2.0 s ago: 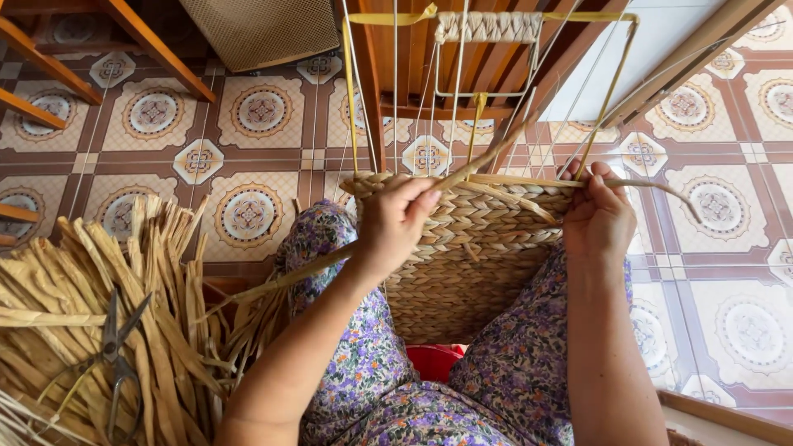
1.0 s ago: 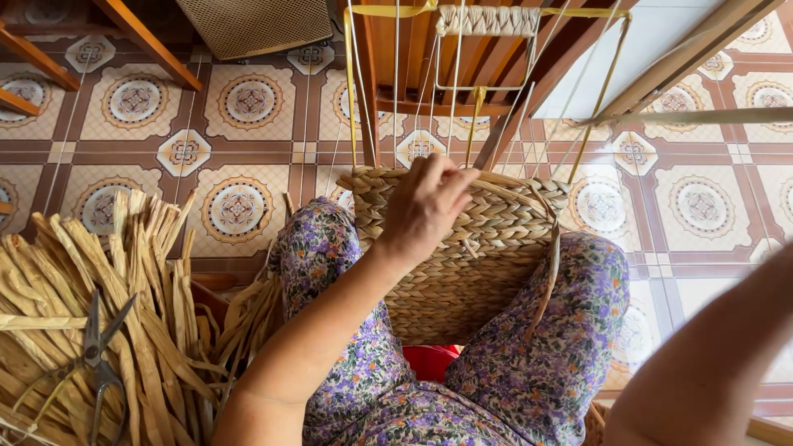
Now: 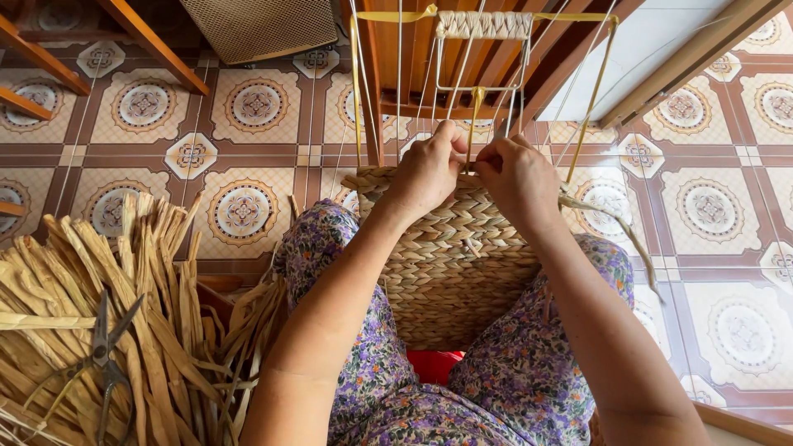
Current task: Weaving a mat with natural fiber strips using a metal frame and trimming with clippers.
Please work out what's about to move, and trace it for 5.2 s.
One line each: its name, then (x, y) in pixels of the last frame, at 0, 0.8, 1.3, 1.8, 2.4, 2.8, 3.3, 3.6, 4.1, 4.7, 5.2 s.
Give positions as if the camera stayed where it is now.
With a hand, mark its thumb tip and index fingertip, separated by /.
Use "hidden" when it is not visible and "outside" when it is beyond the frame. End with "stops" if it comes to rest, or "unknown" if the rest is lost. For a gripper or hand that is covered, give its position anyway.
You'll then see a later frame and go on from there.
long dried fiber strip: (589, 207) (576, 206) (544, 184) (617, 120) (657, 178) (666, 176) (678, 173) (575, 182) (556, 175) hidden hidden
shorter dried fiber strip: (551, 265) (545, 261) (538, 246) (532, 229) (535, 240) (534, 236) (530, 227) (528, 222) (525, 214) hidden hidden
left hand: (454, 159)/(458, 146) (449, 162)/(453, 149) (464, 179)/(486, 160) (473, 172)/(477, 165) (480, 164)/(485, 165) (491, 157)/(487, 164) (499, 181)/(495, 185) (489, 177)/(493, 163) (502, 166)/(511, 165) (503, 167)/(500, 147) (515, 172)/(518, 170)
right hand: (478, 166)/(488, 165) (483, 166)/(480, 153) (542, 187)/(548, 181) (493, 175)/(494, 165) (555, 174)/(555, 144) (531, 194)/(550, 179) (524, 192)/(528, 172) (524, 161)/(521, 152) (549, 194)/(555, 168) (538, 218)/(547, 205) (553, 199)/(552, 191)

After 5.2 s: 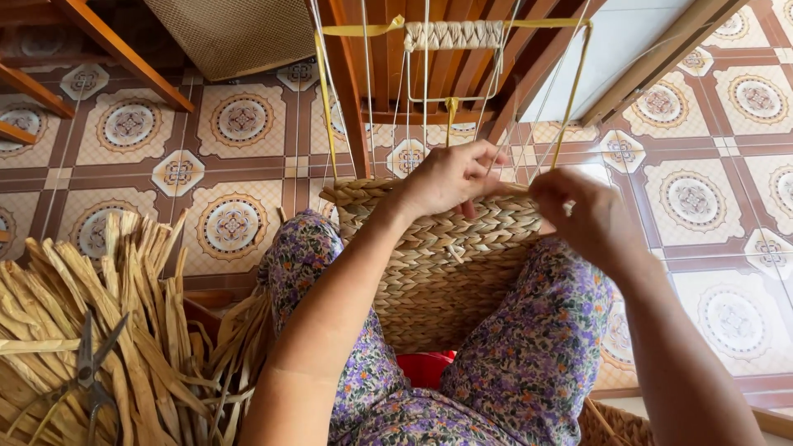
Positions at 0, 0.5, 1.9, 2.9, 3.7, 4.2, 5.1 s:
long dried fiber strip: hidden (568, 130) (547, 184) (606, 163) (589, 173) (569, 178) (604, 173)
left hand: (496, 175)/(499, 172) (485, 172)/(493, 151) (512, 178)/(511, 181) (507, 167)/(506, 178) (525, 157)/(515, 149) (536, 189)/(532, 188) (514, 169)/(510, 175)
right hand: (534, 200)/(533, 192) (521, 156)/(514, 152) (552, 190)/(556, 182) (596, 165)/(583, 149) (533, 220)/(551, 203) (585, 178)/(584, 167) (565, 185)/(567, 174)

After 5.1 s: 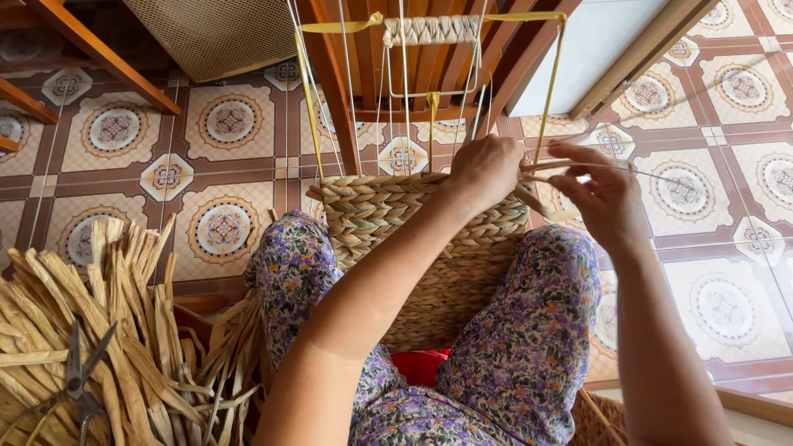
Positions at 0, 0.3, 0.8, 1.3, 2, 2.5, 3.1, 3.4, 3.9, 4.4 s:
woven mat on metal frame: (428, 233) (431, 234) (429, 235) (432, 233) (430, 232) (426, 231) (425, 230) (428, 231) (432, 230) (453, 205)
long dried fiber strip: (595, 166) (551, 183) (551, 189) (508, 89) (604, 148) (648, 178) (648, 225) (619, 227) (596, 185) (612, 149)
shorter dried fiber strip: hidden hidden hidden hidden (558, 207) (529, 164) (496, 113) (479, 88) hidden hidden
left hand: (505, 164)/(501, 171) (527, 160)/(521, 162) (519, 148)/(514, 145) (541, 181)/(525, 178) (519, 150)/(521, 148) (538, 157)/(533, 149) (529, 160)/(536, 142) (517, 137)/(512, 133) (523, 185)/(507, 171) (503, 208)/(524, 199)
right hand: (556, 178)/(557, 168) (553, 186)/(560, 184) (554, 210)/(556, 201) (530, 161)/(524, 148) (607, 134)/(593, 142) (554, 185)/(566, 170) (534, 160)/(533, 162) (532, 177)/(532, 148) (536, 167)/(535, 161) (571, 147)/(568, 136)

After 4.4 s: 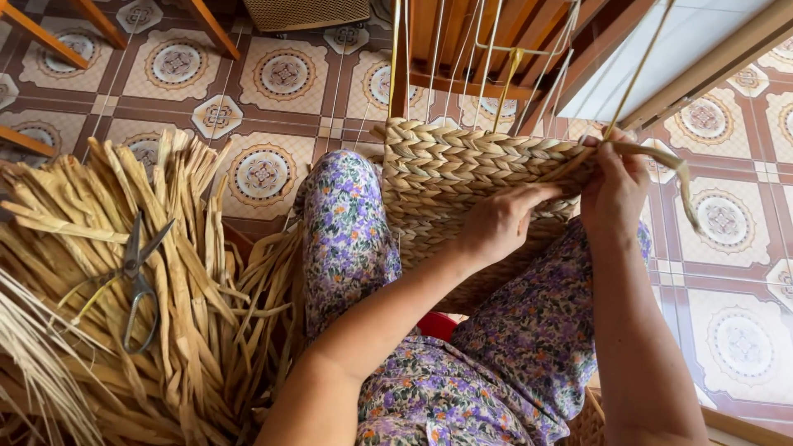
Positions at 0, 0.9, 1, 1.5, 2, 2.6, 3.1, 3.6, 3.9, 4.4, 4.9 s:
woven mat on metal frame: (478, 195) (459, 211) (458, 211) (449, 220) (452, 217) (452, 216) (451, 221) stops
long dried fiber strip: (650, 152) (638, 165) (673, 199) (708, 132) (450, 152) (426, 168) (423, 166) (472, 198) (468, 159) (460, 80) (545, 101)
shorter dried fiber strip: hidden (521, 200) (521, 200) (517, 217) (518, 212) (537, 150) (554, 91) hidden hidden hidden (510, 225)
left hand: (530, 202)/(553, 195) (537, 153)/(542, 146) (552, 148)/(550, 145) (563, 162)/(550, 155) (498, 152)/(504, 132) (522, 156)/(522, 163) (535, 152)/(540, 134) (504, 158)/(506, 140) (508, 177)/(515, 139) (537, 155)/(516, 142) (532, 166)/(519, 178)
right hand: (608, 147)/(606, 135) (579, 159)/(577, 143) (574, 158)/(573, 146) (568, 147)/(566, 145) (561, 146)/(559, 143) (564, 156)/(561, 142) (551, 149)/(552, 142) (535, 149)/(530, 150) (547, 144)/(553, 141) (529, 151)/(533, 144) (536, 146)/(536, 141)

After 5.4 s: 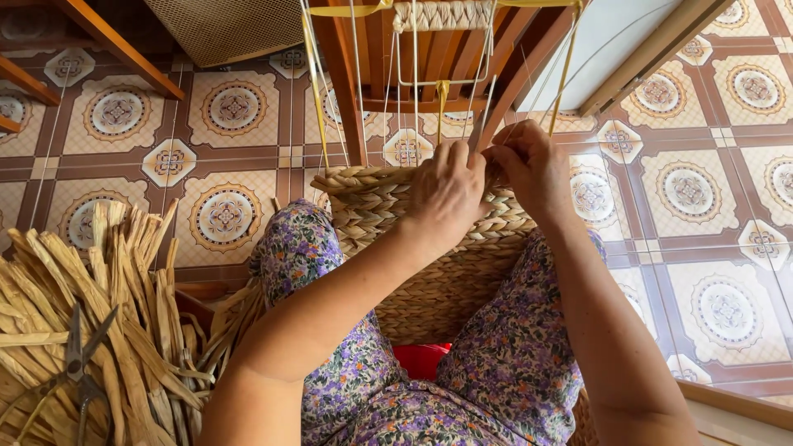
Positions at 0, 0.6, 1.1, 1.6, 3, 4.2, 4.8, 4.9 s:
metal clippers: (74, 369) (74, 369) (74, 369) (74, 369) (85, 379) (313, 136) (267, 131) (257, 130)
long dried fiber strip: (467, 125) (413, 151) (442, 247) (420, 231) (419, 217) (423, 218) (433, 216) (430, 215)
shorter dried fiber strip: (475, 176) (456, 116) (450, 147) hidden hidden hidden (448, 188) (446, 186)
left hand: (491, 192)/(469, 156) (476, 160)/(461, 158) (476, 176)/(474, 163) (454, 177)/(450, 159) (105, 383)/(65, 395) (325, 147)/(321, 142) (378, 173)/(383, 172) (368, 172)/(373, 168)
right hand: (499, 145)/(505, 143) (484, 150)/(486, 139) (479, 154)/(476, 151) (477, 150)/(487, 152) (477, 152)/(484, 155) (482, 157)/(487, 159) (485, 162)/(490, 165) (485, 162)/(492, 166)

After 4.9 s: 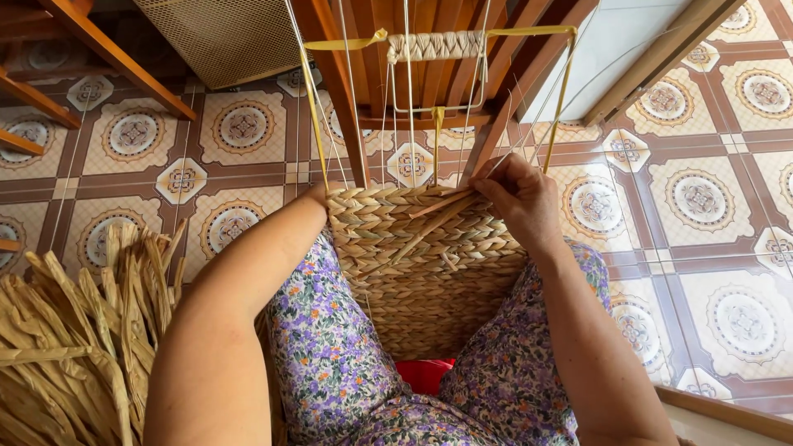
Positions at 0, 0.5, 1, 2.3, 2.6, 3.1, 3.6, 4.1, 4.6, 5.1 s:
metal clippers: (257, 155) (178, 152) (479, 238) (450, 237) (499, 222) (570, 202) hidden hidden hidden hidden
long dried fiber strip: (425, 232) (423, 234) (459, 213) hidden hidden hidden hidden hidden hidden hidden
left hand: (369, 187)/(374, 183) (196, 166)/(198, 156) (469, 210)/(470, 179) (450, 188)/(443, 190) (441, 185)/(435, 185) (439, 190)/(434, 191) (437, 188)/(431, 188) stops
right hand: (479, 180)/(485, 183) (480, 174)/(488, 178) (493, 175)/(494, 171) (434, 258)/(457, 244) (489, 261)/(509, 231) (572, 217)/(571, 194) (530, 224)/(524, 213) (530, 207)/(522, 196) (520, 207)/(515, 198) (602, 152)/(589, 167)

